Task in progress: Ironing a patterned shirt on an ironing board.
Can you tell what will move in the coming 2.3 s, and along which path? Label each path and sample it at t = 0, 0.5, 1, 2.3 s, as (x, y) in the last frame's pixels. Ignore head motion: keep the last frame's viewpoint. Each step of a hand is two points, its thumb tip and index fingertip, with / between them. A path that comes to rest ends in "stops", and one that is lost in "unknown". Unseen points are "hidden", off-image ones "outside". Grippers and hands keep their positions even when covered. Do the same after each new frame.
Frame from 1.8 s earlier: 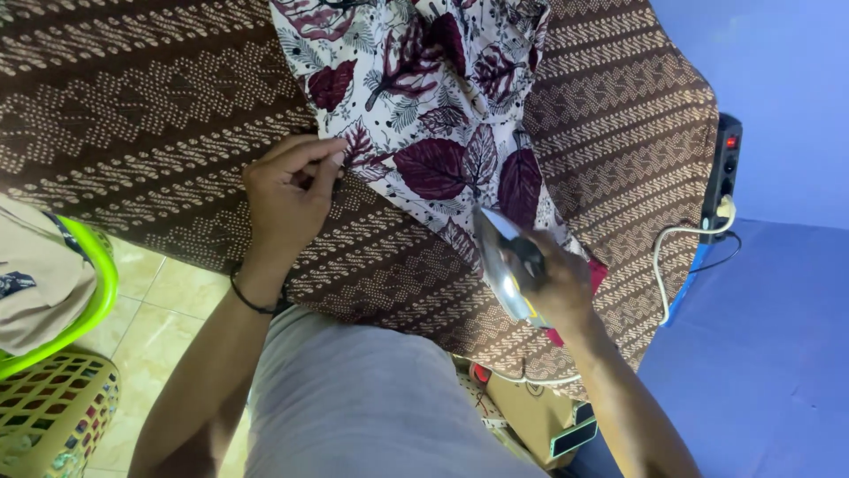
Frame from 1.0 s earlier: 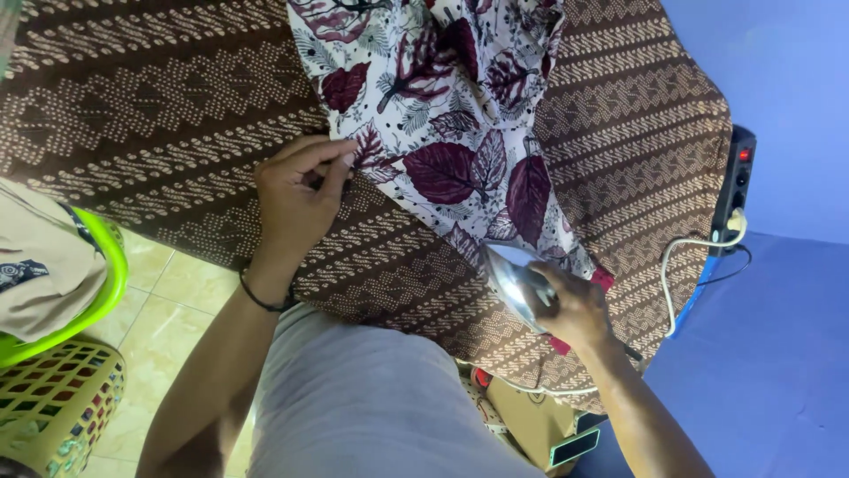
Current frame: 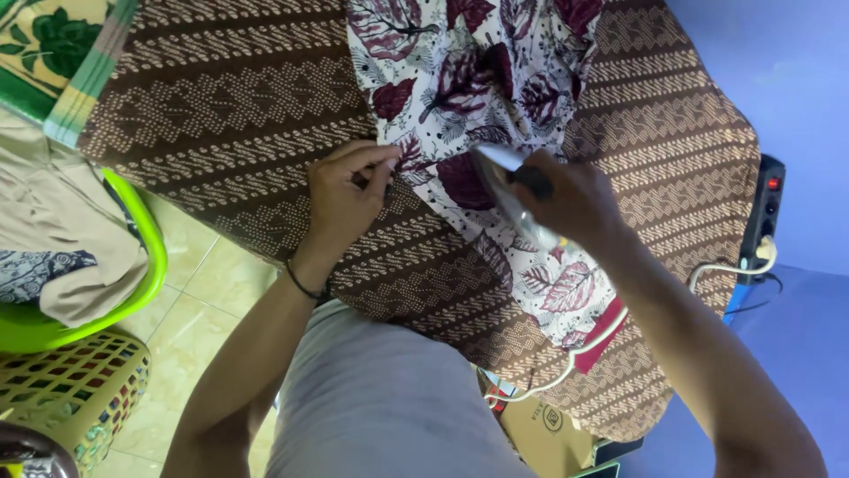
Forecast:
grey and yellow clothes iron: (515, 193) (530, 201) (544, 282) (538, 246)
left hand: (388, 158)/(399, 149) (391, 154)/(400, 144) (396, 150)/(403, 140) (390, 144)/(396, 131)
right hand: (519, 197)/(530, 177) (525, 200)/(536, 179) (541, 283)/(549, 265) (534, 243)/(544, 232)

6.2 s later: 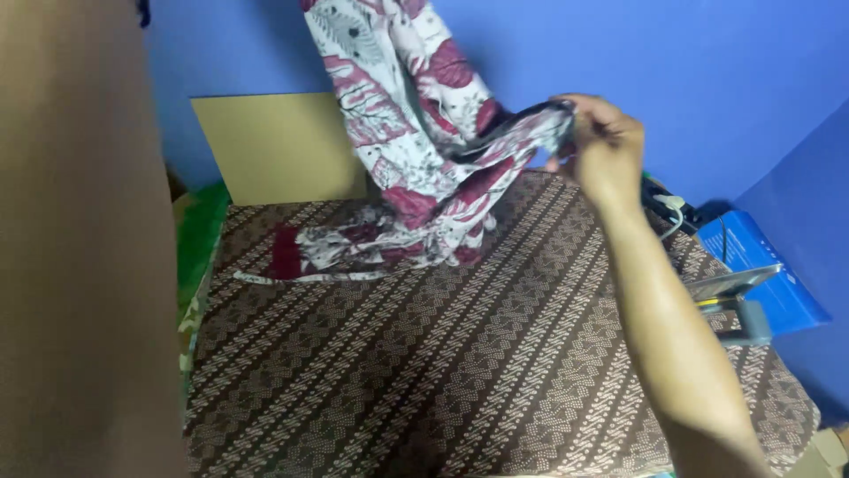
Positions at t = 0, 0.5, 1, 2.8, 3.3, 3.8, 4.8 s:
white shirt with maroon leaf pattern: (411, 166) hidden hidden (413, 277) (341, 330) (345, 326) (385, 296)

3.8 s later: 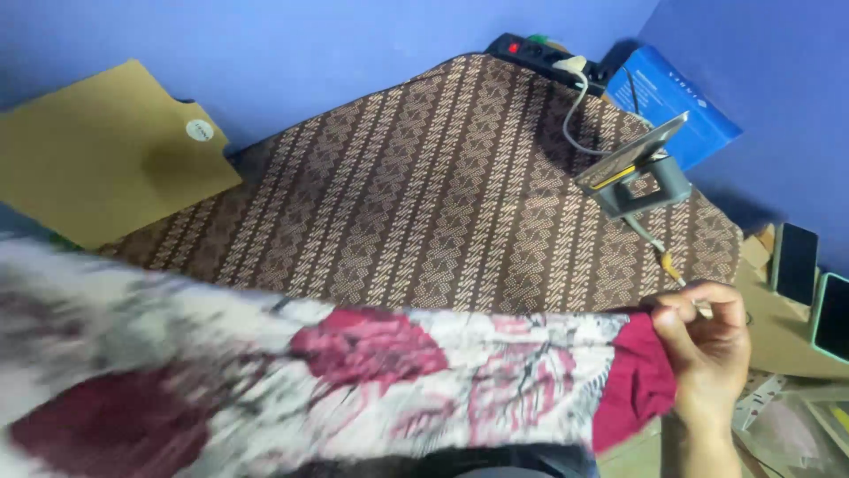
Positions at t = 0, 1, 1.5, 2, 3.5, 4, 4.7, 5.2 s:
white shirt with maroon leaf pattern: (225, 392) (270, 328) (307, 378) (276, 455) (295, 345) (300, 337) (284, 337) (289, 346)
right hand: (656, 315)/(688, 296) (658, 260)/(668, 254) (639, 319)/(642, 310) (686, 331)/(692, 330) (656, 294)/(664, 272) (613, 286)/(630, 280) (626, 286)/(626, 271) (592, 304)/(584, 287)

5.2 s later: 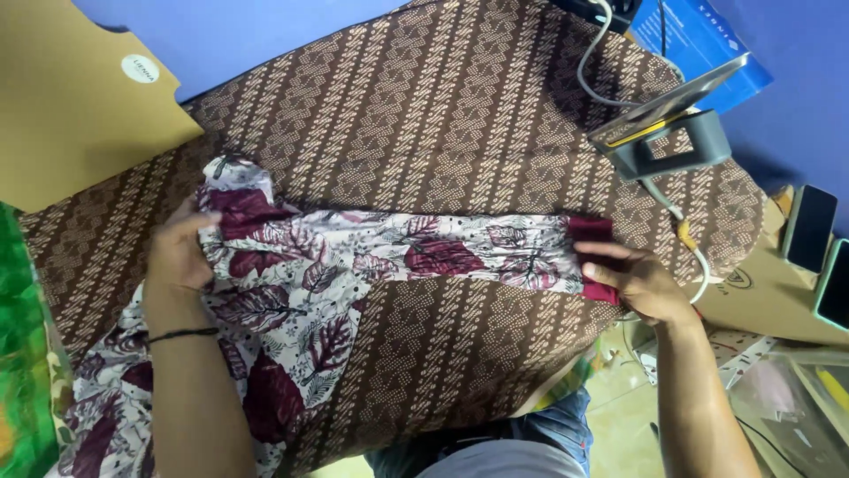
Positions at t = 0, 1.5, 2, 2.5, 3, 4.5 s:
white shirt with maroon leaf pattern: (263, 312) (290, 291) (289, 306) (252, 315) (272, 314) (299, 280)
left hand: (215, 223)/(218, 192) (278, 128)/(274, 135) (314, 176)/(276, 176) (337, 307)/(359, 297) (381, 210)/(385, 213) (531, 236)/(550, 214)
right hand: (589, 269)/(581, 251) (662, 268)/(666, 217) (636, 276)/(660, 216) (658, 272)/(650, 210) (668, 275)/(651, 238) (586, 261)/(584, 227)

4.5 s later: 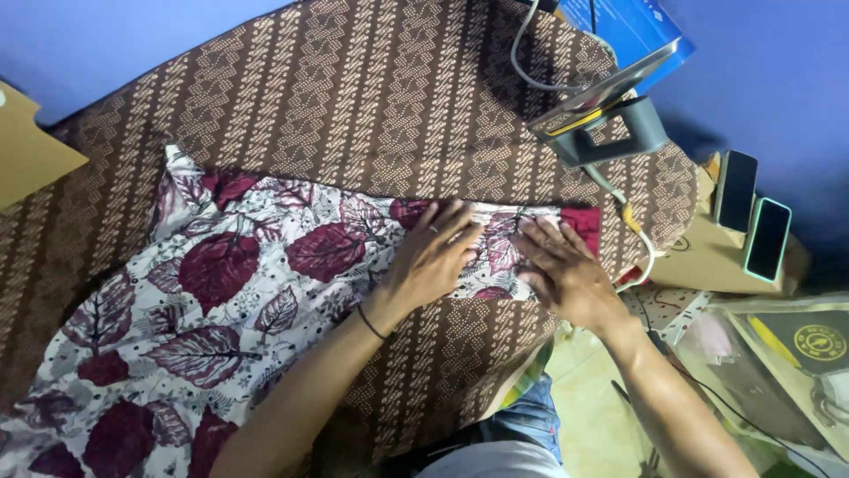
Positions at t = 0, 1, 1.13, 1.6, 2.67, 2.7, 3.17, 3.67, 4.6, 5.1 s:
grey and yellow clothes iron: (605, 117) (605, 117) (610, 131) (510, 297) (565, 277) (564, 276) (531, 264) (501, 259) (467, 248) (429, 254)
white shirt with maroon leaf pattern: (219, 325) (219, 325) (219, 325) (219, 325) (223, 339) (222, 340) (216, 337) (225, 337) (203, 345) (251, 329)
left hand: (466, 249)/(483, 224) (370, 341)/(402, 324) (343, 347)/(371, 324) (350, 351)/(363, 326) (480, 205)/(484, 199) (478, 205)/(482, 198) (456, 198)/(454, 197) (426, 203)/(421, 200) (365, 191)/(358, 187) (315, 189)/(307, 183)
right hand: (519, 275)/(515, 240) (634, 162)/(674, 132) (638, 126)/(653, 113) (528, 279)/(515, 250) (539, 256)/(554, 230) (539, 255)/(554, 229) (505, 239)/(519, 211) (479, 233)/(490, 204) (453, 229)/(458, 202) (414, 235)/(416, 210)

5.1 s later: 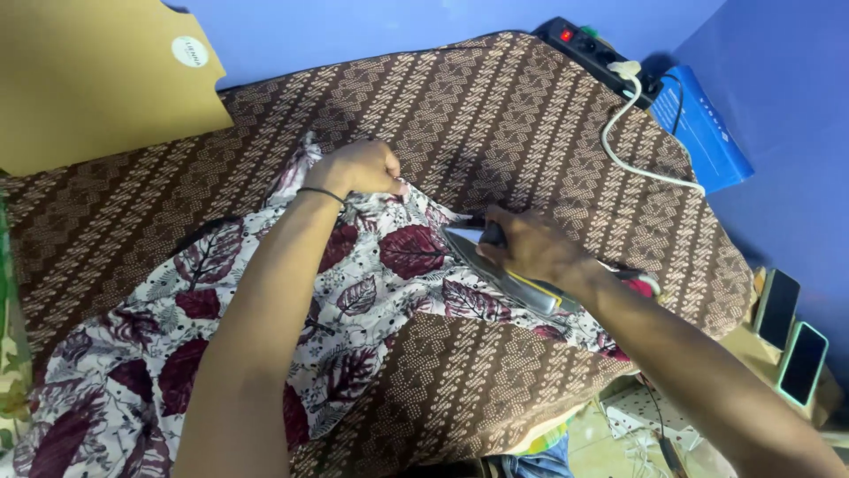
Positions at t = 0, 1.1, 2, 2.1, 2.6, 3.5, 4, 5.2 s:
grey and yellow clothes iron: (504, 266) (453, 245) (436, 245) (444, 258) (543, 272) (625, 294) (552, 262) (464, 242)
white shirt with maroon leaf pattern: (302, 305) (232, 318) (261, 317) (263, 320) (272, 305) (286, 297) (286, 297) (243, 316)
left hand: (401, 195)/(394, 189) (376, 179)/(370, 179) (404, 318)/(388, 293) (402, 338)/(392, 313) (382, 344)/(398, 317) (510, 305)/(488, 233) (493, 271)/(463, 219) (376, 174)/(380, 174)
right hand: (484, 252)/(488, 233) (422, 220)/(434, 197) (410, 227)/(421, 201) (421, 242)/(430, 218) (522, 259)/(526, 236) (607, 274)/(615, 251) (542, 252)/(547, 228) (433, 220)/(443, 193)

